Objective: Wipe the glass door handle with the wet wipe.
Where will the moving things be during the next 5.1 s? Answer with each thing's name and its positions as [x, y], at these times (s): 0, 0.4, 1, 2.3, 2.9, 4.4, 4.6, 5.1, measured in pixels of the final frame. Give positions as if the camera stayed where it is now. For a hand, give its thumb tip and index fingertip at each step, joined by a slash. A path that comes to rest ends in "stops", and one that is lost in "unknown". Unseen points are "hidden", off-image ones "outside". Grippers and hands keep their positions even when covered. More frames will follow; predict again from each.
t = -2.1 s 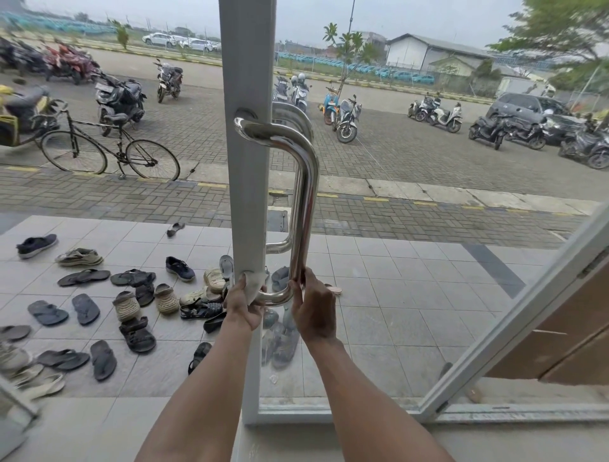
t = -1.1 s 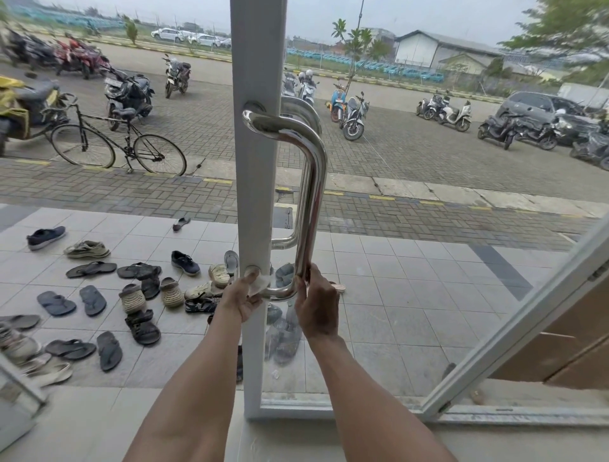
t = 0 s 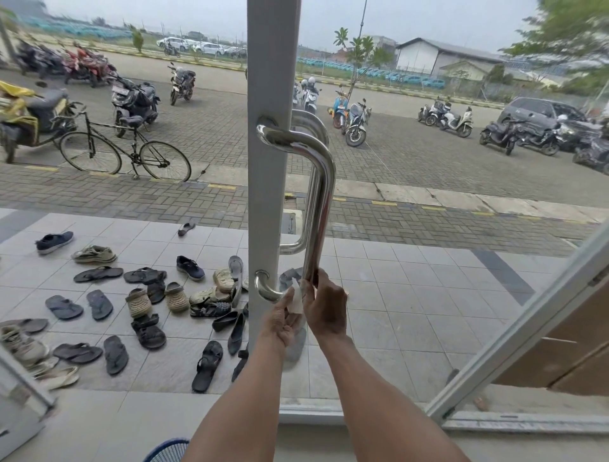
white wet wipe: [295, 297] [274, 288] [271, 289] [291, 293] [279, 310] [301, 303] [299, 298] [289, 290]
left hand: [296, 292]/[298, 295] [272, 282]/[269, 290] [272, 277]/[263, 288] [292, 285]/[283, 297] [257, 284]/[270, 284] [285, 297]/[295, 287] [289, 299]/[294, 292] [272, 302]/[275, 297]
right hand: [306, 277]/[315, 269] [308, 276]/[312, 270] [308, 277]/[314, 271] [308, 277]/[315, 269] [308, 277]/[314, 269] [298, 319]/[302, 319] [294, 317]/[294, 311] [302, 284]/[305, 287]

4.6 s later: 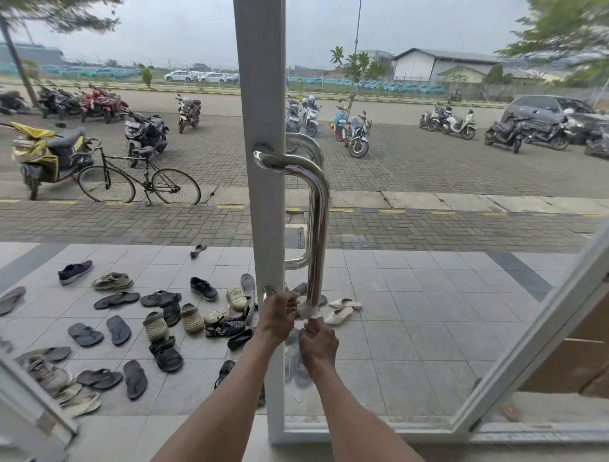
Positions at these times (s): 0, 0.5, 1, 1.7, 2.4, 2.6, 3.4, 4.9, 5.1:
white wet wipe: [305, 311] [296, 305] [296, 318] [299, 281] [302, 283] [303, 229] [297, 204] [262, 197] [262, 192]
left hand: [296, 314]/[300, 306] [280, 317]/[282, 313] [259, 286]/[256, 249] [257, 259]/[264, 216] [250, 238]/[265, 192] [250, 238]/[264, 191] [250, 227]/[258, 177] [246, 235]/[258, 194] [259, 222]/[256, 193]
right hand: [302, 331]/[301, 325] [308, 297]/[310, 300] [302, 302]/[309, 304] [306, 270]/[315, 272] [308, 274]/[314, 276] [308, 215]/[320, 217] [307, 177]/[323, 166] [256, 155]/[257, 152] [257, 147]/[253, 144]

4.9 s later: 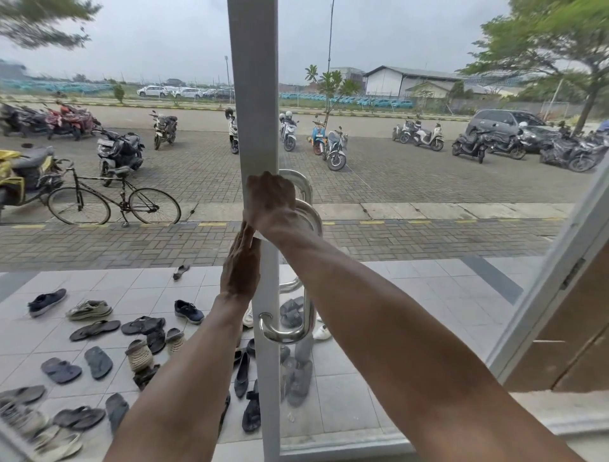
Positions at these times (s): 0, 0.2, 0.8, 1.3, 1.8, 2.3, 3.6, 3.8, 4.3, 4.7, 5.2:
white wet wipe: [260, 234] [260, 230] [261, 216] [274, 208] [289, 200] [306, 229] [299, 261] [301, 291] [304, 245] [299, 311] [310, 295]
left hand: [244, 268]/[253, 229] [256, 255]/[252, 228] [245, 269]/[258, 226] [243, 266]/[256, 220] [240, 266]/[257, 219] [246, 264]/[256, 218] [250, 263]/[255, 218] [246, 262]/[255, 218] [250, 260]/[253, 216] [244, 265]/[255, 218] [246, 265]/[255, 219]
right hand: [254, 197]/[254, 193] [254, 189]/[250, 185] [246, 197]/[255, 199] [259, 203]/[259, 206] [288, 207]/[297, 196] [302, 221]/[317, 214] [304, 250]/[314, 257] [302, 281]/[308, 288] [303, 234]/[314, 238] [300, 302]/[307, 306] [300, 292]/[311, 291]

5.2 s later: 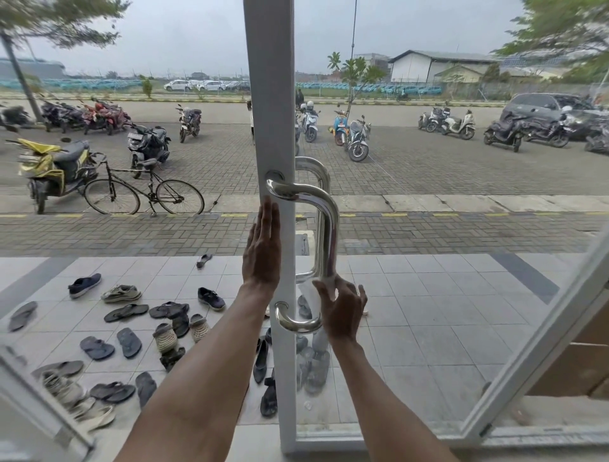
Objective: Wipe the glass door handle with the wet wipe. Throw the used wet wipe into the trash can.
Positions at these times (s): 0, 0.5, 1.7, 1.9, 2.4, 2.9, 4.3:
white wet wipe: [325, 286] [317, 279] [317, 228] [324, 256] [306, 311] [289, 360] outside
left hand: [262, 253]/[270, 207] [265, 254]/[271, 207] [268, 255]/[271, 208] [264, 256]/[271, 207] [263, 258]/[270, 208] [261, 268]/[272, 218] outside
right hand: [315, 282]/[327, 281] [311, 278]/[318, 276] [310, 214]/[319, 210] [315, 247]/[323, 254] [316, 311]/[323, 315] [280, 355]/[299, 354] outside

